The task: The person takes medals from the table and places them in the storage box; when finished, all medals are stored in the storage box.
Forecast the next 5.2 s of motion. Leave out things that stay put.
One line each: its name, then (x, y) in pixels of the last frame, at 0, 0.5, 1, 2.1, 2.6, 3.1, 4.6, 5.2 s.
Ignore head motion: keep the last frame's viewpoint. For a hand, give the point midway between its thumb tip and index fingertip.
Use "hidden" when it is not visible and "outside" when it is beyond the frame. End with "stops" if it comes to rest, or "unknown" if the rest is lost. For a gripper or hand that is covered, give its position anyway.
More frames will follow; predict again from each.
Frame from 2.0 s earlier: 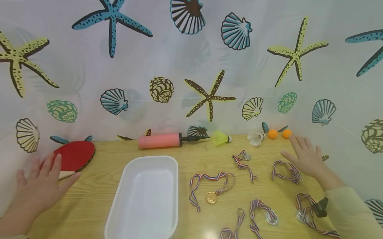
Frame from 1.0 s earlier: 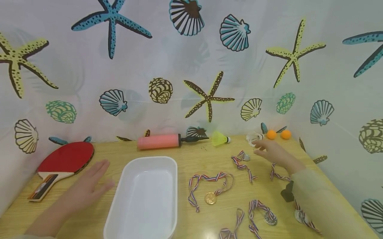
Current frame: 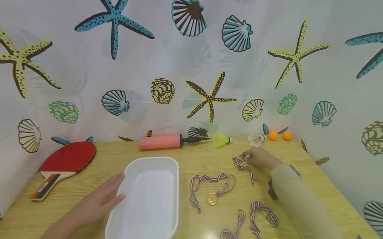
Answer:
silver medal with striped ribbon: (246, 158) (250, 161) (258, 156) (249, 129) (236, 127) (211, 131) (133, 146) (135, 174)
right hand: (230, 153) (236, 155) (243, 150) (237, 126) (221, 120) (199, 125) (131, 142) (133, 165)

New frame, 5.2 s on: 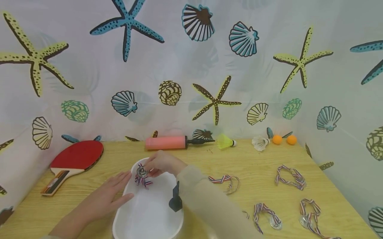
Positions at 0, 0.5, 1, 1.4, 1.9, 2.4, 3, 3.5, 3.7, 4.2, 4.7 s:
silver medal with striped ribbon: (142, 173) (142, 175) (146, 178) stops
right hand: (140, 164) (141, 167) (144, 170) (146, 171) (147, 170) (156, 152) (192, 171) (204, 189) (204, 191) (206, 190) (209, 186)

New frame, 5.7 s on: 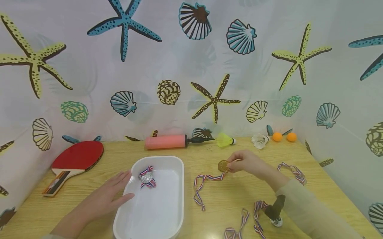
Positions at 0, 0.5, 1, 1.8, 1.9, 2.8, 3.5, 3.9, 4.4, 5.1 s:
bronze medal with striped ribbon: (224, 166) (222, 159) (219, 153) (210, 123) (207, 117) (166, 82) (149, 123) (150, 147) (160, 166) (157, 177)
right hand: (214, 160) (213, 155) (211, 150) (203, 122) (201, 117) (166, 87) (150, 122) (150, 143) (156, 159) (155, 168)

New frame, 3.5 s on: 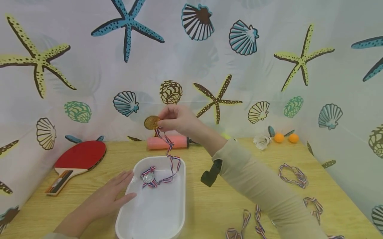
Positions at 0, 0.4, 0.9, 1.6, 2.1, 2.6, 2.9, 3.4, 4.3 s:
bronze medal with striped ribbon: (152, 123) (152, 147) (162, 166) (159, 177) stops
right hand: (153, 123) (153, 143) (158, 159) (157, 167) (158, 167) (158, 169) (158, 169) (158, 160) (200, 202)

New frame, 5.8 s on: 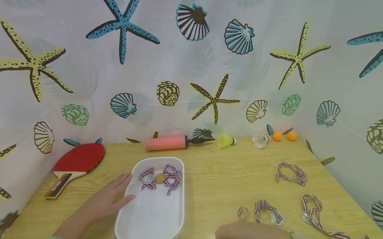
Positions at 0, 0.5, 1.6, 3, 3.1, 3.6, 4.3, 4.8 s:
gold medal with striped ribbon: hidden (232, 235) (233, 169) (188, 143) (183, 146) (156, 164) (139, 178) (142, 185)

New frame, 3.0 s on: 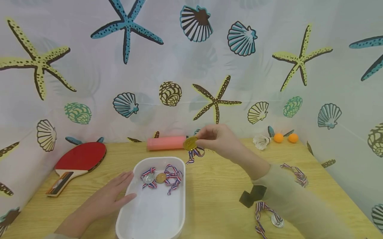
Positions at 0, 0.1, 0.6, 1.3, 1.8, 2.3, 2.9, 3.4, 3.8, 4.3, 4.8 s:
gold medal with striped ribbon: (190, 143) (185, 146) (158, 163) (140, 177) (143, 185) (148, 191) (144, 194) stops
right hand: (186, 140) (181, 142) (156, 155) (141, 169) (143, 176) (147, 181) (142, 187) (142, 187) (144, 179) (173, 164) (229, 171)

